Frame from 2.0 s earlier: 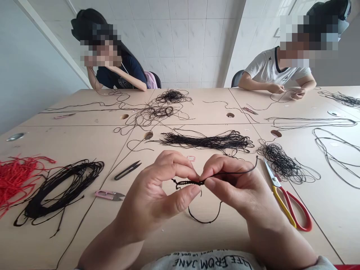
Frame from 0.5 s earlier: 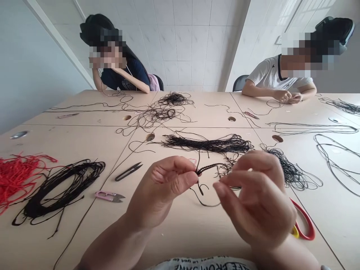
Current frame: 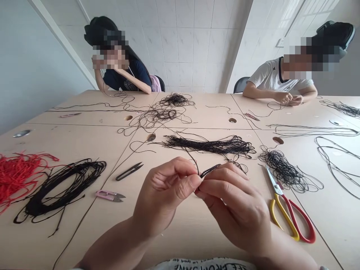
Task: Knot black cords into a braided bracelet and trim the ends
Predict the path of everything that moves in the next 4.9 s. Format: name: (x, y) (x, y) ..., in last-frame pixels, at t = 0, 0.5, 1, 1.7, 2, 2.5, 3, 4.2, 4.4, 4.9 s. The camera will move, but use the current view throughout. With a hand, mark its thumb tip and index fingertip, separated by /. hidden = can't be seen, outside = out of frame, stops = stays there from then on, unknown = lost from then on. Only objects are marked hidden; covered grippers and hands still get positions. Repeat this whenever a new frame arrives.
black braided cord bracelet: (202, 175) (198, 169) (211, 187) (213, 187) (207, 176) (208, 184) (207, 189) (205, 182) (205, 182) (208, 185)
left hand: (200, 176)/(198, 183) (196, 167)/(192, 174) (205, 186)/(210, 196) (204, 186)/(203, 194) (204, 175)/(200, 182) (207, 187)/(207, 191) (206, 187)/(210, 197) (195, 185)/(204, 187) (194, 185)/(206, 186) (199, 185)/(207, 190)
right hand: (205, 188)/(197, 198) (210, 199)/(200, 205) (210, 176)/(213, 174) (222, 161)/(225, 165) (214, 170)/(213, 162) (208, 182)/(216, 187) (209, 181)/(212, 186) (213, 181)/(207, 186) (211, 183)/(207, 186) (216, 183)/(210, 188)

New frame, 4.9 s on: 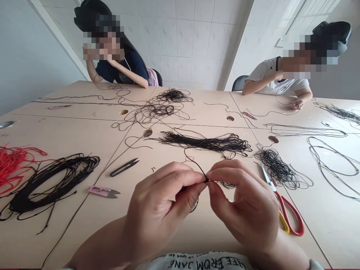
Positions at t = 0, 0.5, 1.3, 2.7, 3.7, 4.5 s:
black braided cord bracelet: (207, 181) (207, 186) (209, 191) (202, 179) (204, 180) (199, 165)
left hand: (198, 181)/(206, 186) (208, 182)/(206, 188) (210, 187)/(207, 196) (199, 176)/(197, 185) (204, 172)/(200, 189) (194, 162)/(194, 174)
right hand: (215, 180)/(209, 185) (209, 182)/(212, 185) (207, 192)/(212, 191) (202, 179)/(208, 175) (200, 181)/(208, 185) (203, 178)/(198, 187)

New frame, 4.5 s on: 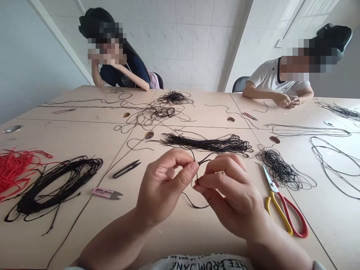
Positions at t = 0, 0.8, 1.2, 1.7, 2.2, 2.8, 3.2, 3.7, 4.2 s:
black braided cord bracelet: (199, 167) (198, 171) (200, 173) (205, 176) (205, 178) (206, 179) (202, 175) (205, 177) (206, 178)
left hand: (195, 163)/(195, 175) (196, 170)/(195, 175) (200, 172)/(197, 174) (205, 176)/(202, 175) (206, 173)/(204, 175) (204, 175)/(201, 182) (198, 172)/(195, 181) (203, 174)/(196, 188) (200, 178)/(205, 192)
right hand: (203, 179)/(198, 188) (201, 186)/(202, 193) (206, 186)/(202, 195) (211, 183)/(208, 192) (210, 184)/(209, 174) (204, 174)/(209, 183) (204, 173)/(209, 181) (204, 171)/(210, 180) (207, 173)/(213, 182)

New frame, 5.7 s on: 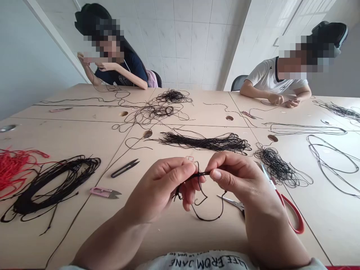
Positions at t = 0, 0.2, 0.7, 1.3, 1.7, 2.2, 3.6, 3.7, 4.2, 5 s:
black braided cord bracelet: (200, 175) (201, 179) (202, 172) (196, 163) (194, 162) (200, 173) (197, 164) (198, 166) (198, 169) (202, 176)
left hand: (199, 163)/(204, 185) (197, 162)/(205, 186) (197, 167)/(192, 182) (190, 156)/(188, 171) (189, 156)/(186, 166) (198, 168)/(192, 181) (198, 159)/(196, 170) (198, 161)/(196, 172) (196, 167)/(192, 171) (199, 173)/(195, 179)
right hand: (208, 170)/(210, 175) (208, 172)/(215, 179) (202, 169)/(207, 176) (200, 178)/(197, 188) (207, 183)/(205, 179) (215, 159)/(216, 162) (203, 174)/(193, 177) (207, 171)/(202, 173) (230, 191)/(222, 170) (200, 189)/(202, 188)

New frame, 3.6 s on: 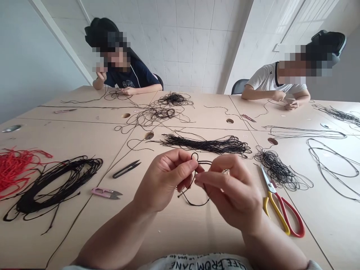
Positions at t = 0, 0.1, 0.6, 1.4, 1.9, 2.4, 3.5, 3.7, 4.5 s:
black braided cord bracelet: (199, 165) (200, 167) (200, 169) (204, 176) (209, 183) (206, 180) (208, 177) (209, 177) (203, 183)
left hand: (200, 160)/(197, 170) (199, 162)/(197, 172) (198, 167)/(194, 172) (201, 173)/(197, 179) (207, 182)/(203, 190) (204, 178)/(199, 183) (209, 178)/(202, 181) (213, 178)/(205, 182) (216, 182)/(208, 183)
right hand: (204, 175)/(195, 178) (208, 172)/(204, 173) (231, 190)/(223, 170) (201, 189)/(204, 188) (216, 162)/(214, 163) (233, 157)/(234, 156) (206, 173)/(203, 173) (212, 172)/(206, 165) (210, 175)/(203, 179)

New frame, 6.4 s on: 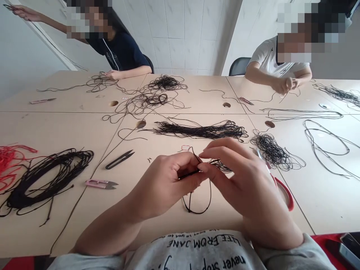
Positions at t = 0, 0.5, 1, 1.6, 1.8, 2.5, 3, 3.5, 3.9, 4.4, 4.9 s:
black braided cord bracelet: (199, 171) (206, 172) (206, 172) (204, 175) (204, 175) (203, 174) (203, 172) (202, 174) (203, 178) (201, 175) (197, 170)
left hand: (204, 174)/(195, 182) (208, 178)/(211, 182) (206, 179)/(209, 181) (207, 181)/(205, 187) (207, 179)/(205, 188) (206, 175)/(203, 185) (202, 180)/(202, 166) (203, 177)/(203, 173) (206, 183)/(206, 180) (202, 172)/(206, 176) (197, 167)/(193, 173)
right hand: (205, 159)/(200, 158) (206, 152)/(209, 157) (208, 154)/(211, 157) (205, 152)/(207, 156) (206, 151)/(208, 157) (205, 151)/(208, 155) (203, 153)/(209, 157) (202, 156)/(208, 158) (202, 155)/(207, 157) (200, 160)/(201, 160) (194, 165)/(204, 171)

